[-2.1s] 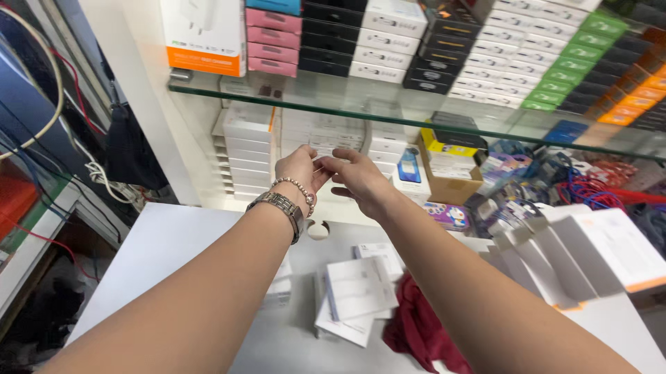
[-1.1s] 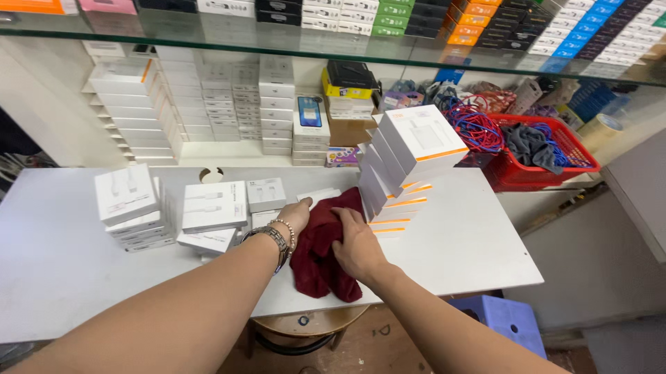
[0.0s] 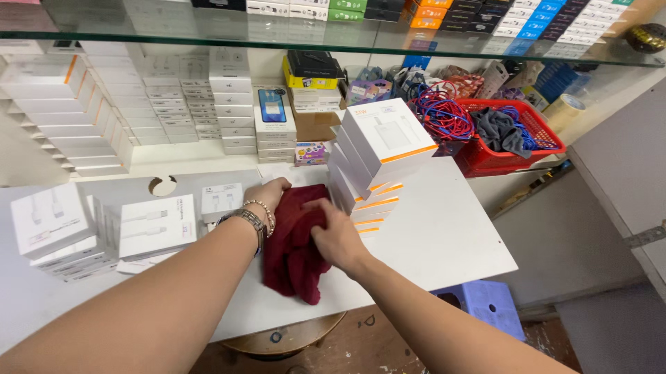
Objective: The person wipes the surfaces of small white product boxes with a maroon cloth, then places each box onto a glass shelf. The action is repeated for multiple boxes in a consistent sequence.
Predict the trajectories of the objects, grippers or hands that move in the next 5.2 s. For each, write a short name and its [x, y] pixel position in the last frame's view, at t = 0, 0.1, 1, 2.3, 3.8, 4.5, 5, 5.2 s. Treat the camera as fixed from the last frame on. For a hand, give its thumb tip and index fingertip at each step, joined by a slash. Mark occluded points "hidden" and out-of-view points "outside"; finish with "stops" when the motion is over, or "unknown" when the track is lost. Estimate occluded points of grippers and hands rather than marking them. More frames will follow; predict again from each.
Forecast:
maroon cloth: [296, 244] [295, 225] [261, 173] [255, 192] [291, 255] stops
white box with orange stripe: [281, 179] [270, 170] [188, 180] [202, 157] [32, 97] [33, 77] [29, 65] [27, 61]
left hand: [286, 185]/[279, 195] [277, 181]/[260, 183] [194, 196]/[191, 159] [162, 133]/[181, 144] outside/[3, 114] [2, 81]/[20, 94] outside/[27, 89] [9, 80]/[29, 94]
right hand: [318, 233]/[308, 212] [315, 207]/[314, 186] [228, 135]/[236, 130] [263, 132]/[202, 139] [81, 104]/[89, 110] [52, 86]/[73, 75] [56, 76]/[75, 71] [67, 77]/[82, 71]

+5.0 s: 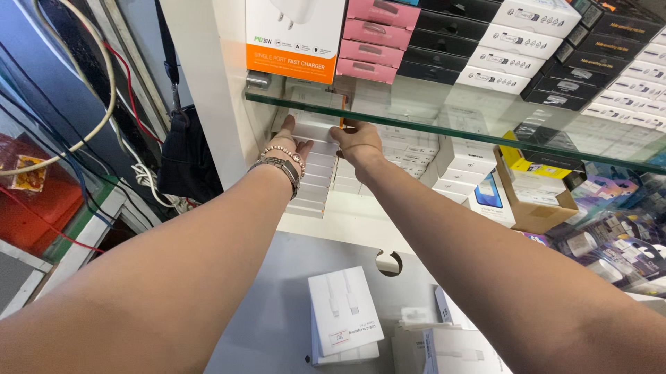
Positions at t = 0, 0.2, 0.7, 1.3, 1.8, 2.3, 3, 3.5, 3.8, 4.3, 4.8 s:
maroon cloth: [496, 372] [496, 372] [496, 372] [496, 372] [496, 372] [496, 372] [553, 263] [575, 257] [562, 276] [617, 244] [558, 254]
white box with orange stripe: outside outside outside outside outside [553, 275] [596, 357] [629, 329] [538, 259] [523, 270] [564, 289]
left hand: [287, 115]/[291, 132] [295, 128]/[294, 138] [395, 165]/[394, 172] outside/[655, 247] outside [602, 276]/[546, 251] outside/[647, 329] outside [560, 253]/[539, 245] [541, 256]/[522, 255] [640, 266]/[580, 261]
right hand: [332, 130]/[339, 124] [342, 133]/[346, 126] [407, 173]/[399, 157] outside outside outside/[602, 333] outside outside outside outside outside

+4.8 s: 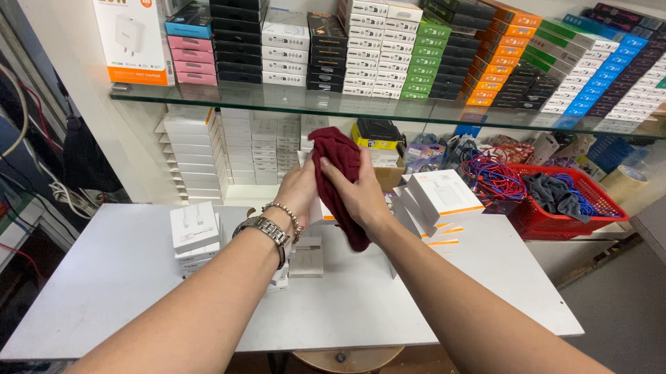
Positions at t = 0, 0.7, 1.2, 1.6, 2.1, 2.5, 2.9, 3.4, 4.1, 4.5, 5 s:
maroon cloth: [338, 179] [372, 205] [357, 205] [374, 192] [377, 226] [379, 182] [393, 169] [384, 194] [348, 181] [373, 178] [383, 183]
white box with orange stripe: [318, 187] [347, 189] [333, 189] [337, 189] [364, 175] [349, 203] [362, 201] [354, 204] [313, 165] [322, 173] [343, 181]
left hand: [314, 152]/[319, 168] [375, 164]/[306, 165] [346, 167]/[337, 176] [359, 169]/[329, 175] [382, 140]/[365, 153] [381, 207]/[353, 159] [394, 216]/[369, 160] [389, 187]/[368, 155] [281, 125]/[300, 140] [305, 123]/[319, 140] [359, 161]/[358, 163]
right hand: [335, 162]/[350, 148] [384, 165]/[347, 169] [355, 183]/[366, 176] [375, 166]/[370, 165] [381, 194]/[380, 184] [376, 163]/[364, 171] [381, 167]/[370, 171] [378, 165]/[355, 174] [356, 163]/[353, 156] [379, 150]/[364, 153] [380, 149]/[377, 152]

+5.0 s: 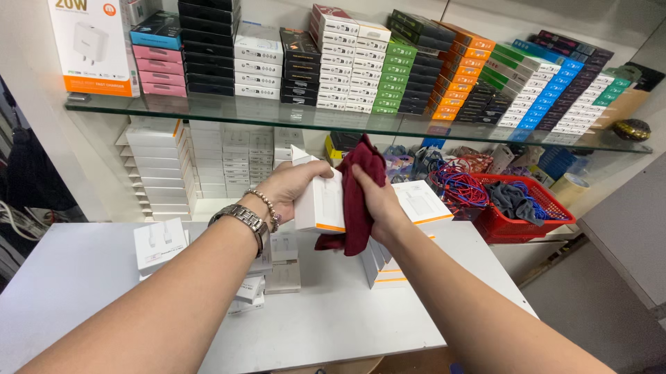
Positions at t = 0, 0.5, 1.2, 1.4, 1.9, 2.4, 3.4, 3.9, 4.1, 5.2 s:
maroon cloth: [357, 195] [339, 205] [321, 222] [330, 218] [325, 196] [323, 216] [352, 205] [339, 202] [333, 224] [335, 301]
white box with orange stripe: [318, 194] [313, 214] [300, 176] [305, 183] [289, 182] [308, 212] [320, 207] [295, 185] [298, 188] [250, 183]
left hand: [333, 174]/[332, 176] [346, 206]/[324, 139] [302, 138]/[287, 128] [296, 134]/[308, 148] [250, 142]/[270, 154] [305, 144]/[307, 168] [341, 188]/[338, 190] [274, 159]/[277, 176] [262, 170]/[277, 181] [218, 180]/[216, 181]
right hand: [354, 163]/[351, 165] [342, 174]/[330, 178] [336, 185]/[319, 186] [339, 179]/[324, 187] [328, 165]/[336, 157] [315, 167]/[305, 175] [351, 176]/[330, 180] [332, 182]/[331, 181] [337, 196]/[347, 184] [269, 184]/[266, 189]

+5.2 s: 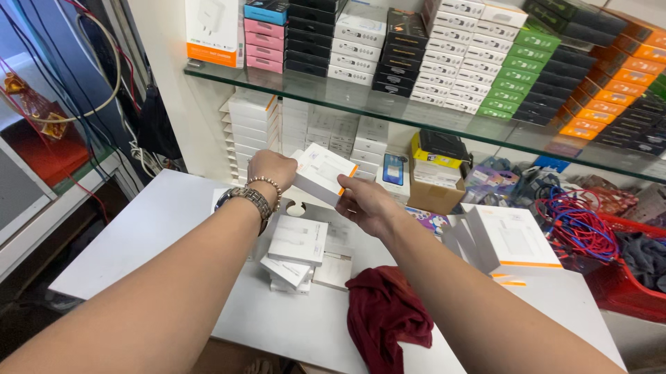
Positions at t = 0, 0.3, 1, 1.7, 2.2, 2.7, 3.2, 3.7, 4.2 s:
white box with orange stripe: [324, 172] [288, 168] [263, 193] [266, 209] [257, 195] [249, 189] stops
white box with orange stripe: [512, 239] [512, 239] [512, 239] [512, 239] [512, 239] [512, 239] [512, 239] [500, 230] [390, 192]
left hand: [292, 165]/[291, 165] [255, 161]/[258, 161] [238, 184]/[237, 187] [248, 197]/[245, 200] [248, 171]/[246, 172] [323, 171]/[321, 172] [416, 195]/[410, 200] [494, 215]/[475, 221] [386, 167]/[377, 178]
right hand: [340, 178]/[337, 183] [296, 167]/[297, 171] [267, 188]/[269, 190] [263, 197]/[265, 202] [286, 171]/[287, 176] [332, 170]/[327, 174] [426, 189]/[421, 180] [529, 217]/[526, 222] [438, 231]/[438, 227]

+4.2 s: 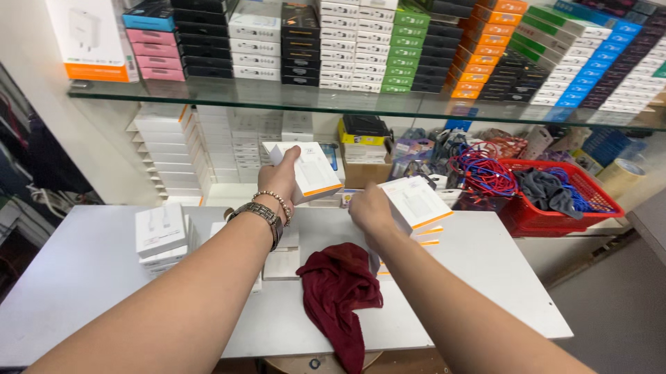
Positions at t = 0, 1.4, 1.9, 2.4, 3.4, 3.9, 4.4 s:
maroon cloth: [338, 294] [343, 161] [335, 154] [347, 157] [321, 170] [335, 187] [331, 191]
white box with orange stripe: [308, 171] [299, 167] [292, 176] [287, 155] [293, 140] [307, 161] [304, 166]
left hand: [296, 147]/[294, 160] [300, 167]/[305, 151] [298, 168]/[305, 155] [288, 153]/[284, 137] [280, 102]/[277, 145] [297, 136]/[304, 163] [288, 157]/[301, 169]
right hand: [358, 198]/[359, 194] [333, 127]/[344, 123] [319, 143]/[335, 129] [329, 124]/[335, 125] [321, 122]/[295, 128] [313, 162]/[346, 143] [318, 173]/[346, 152]

